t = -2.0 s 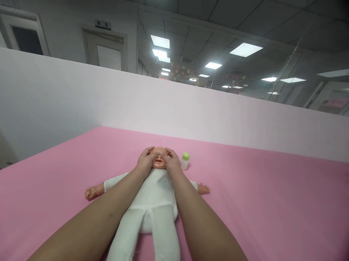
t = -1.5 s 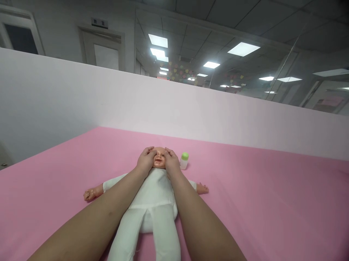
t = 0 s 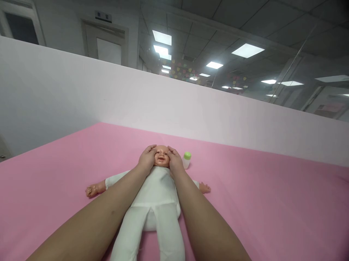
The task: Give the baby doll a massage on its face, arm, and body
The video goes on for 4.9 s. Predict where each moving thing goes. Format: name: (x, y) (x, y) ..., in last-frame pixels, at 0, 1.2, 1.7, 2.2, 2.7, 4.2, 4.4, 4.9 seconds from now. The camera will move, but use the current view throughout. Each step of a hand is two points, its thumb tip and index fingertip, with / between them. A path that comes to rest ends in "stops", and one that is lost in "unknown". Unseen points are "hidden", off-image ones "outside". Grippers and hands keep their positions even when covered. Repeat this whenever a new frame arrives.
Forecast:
left hand: (158, 149)/(157, 146) (159, 149)/(156, 146) (158, 150)/(156, 146) (161, 151)/(156, 146) (156, 150)/(156, 146) (162, 157)/(156, 147) (162, 160)/(156, 148) (157, 155)/(155, 148)
right hand: (168, 152)/(168, 147) (167, 150)/(168, 147) (167, 153)/(168, 146) (164, 151)/(167, 147) (167, 153)/(168, 146) (162, 161)/(171, 147) (162, 160)/(171, 147) (166, 158)/(169, 148)

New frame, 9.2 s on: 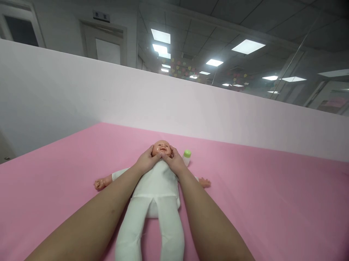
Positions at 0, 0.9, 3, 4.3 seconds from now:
left hand: (161, 152)/(154, 145) (155, 147)/(155, 145) (157, 151)/(154, 145) (155, 148)/(155, 146)

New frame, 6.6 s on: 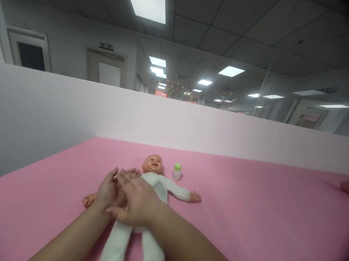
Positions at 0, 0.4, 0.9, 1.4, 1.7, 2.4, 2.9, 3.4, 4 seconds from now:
left hand: (121, 168)/(133, 167) (106, 165)/(124, 164) (118, 167)/(138, 169) (112, 166)/(130, 166) (119, 168)/(139, 171) (118, 167)/(137, 168) (131, 171)/(139, 175) (139, 176)/(143, 179) (145, 206)/(150, 201)
right hand: (108, 211)/(118, 173) (88, 237)/(105, 189) (100, 220)/(117, 181) (73, 251)/(108, 187) (92, 230)/(118, 180) (86, 234)/(113, 184) (146, 231)/(138, 214) (139, 209)/(140, 188) (157, 189)/(160, 178)

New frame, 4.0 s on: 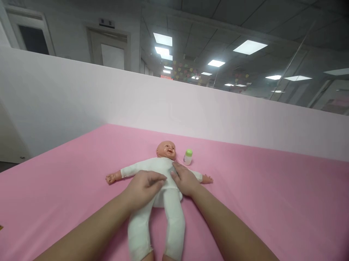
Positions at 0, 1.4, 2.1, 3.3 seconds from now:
left hand: (164, 186)/(168, 182) (154, 163)/(155, 160) (155, 166)/(157, 162) (161, 167)/(159, 158)
right hand: (171, 172)/(173, 162) (157, 208)/(143, 205) (175, 171)/(175, 164) (174, 173)/(175, 163)

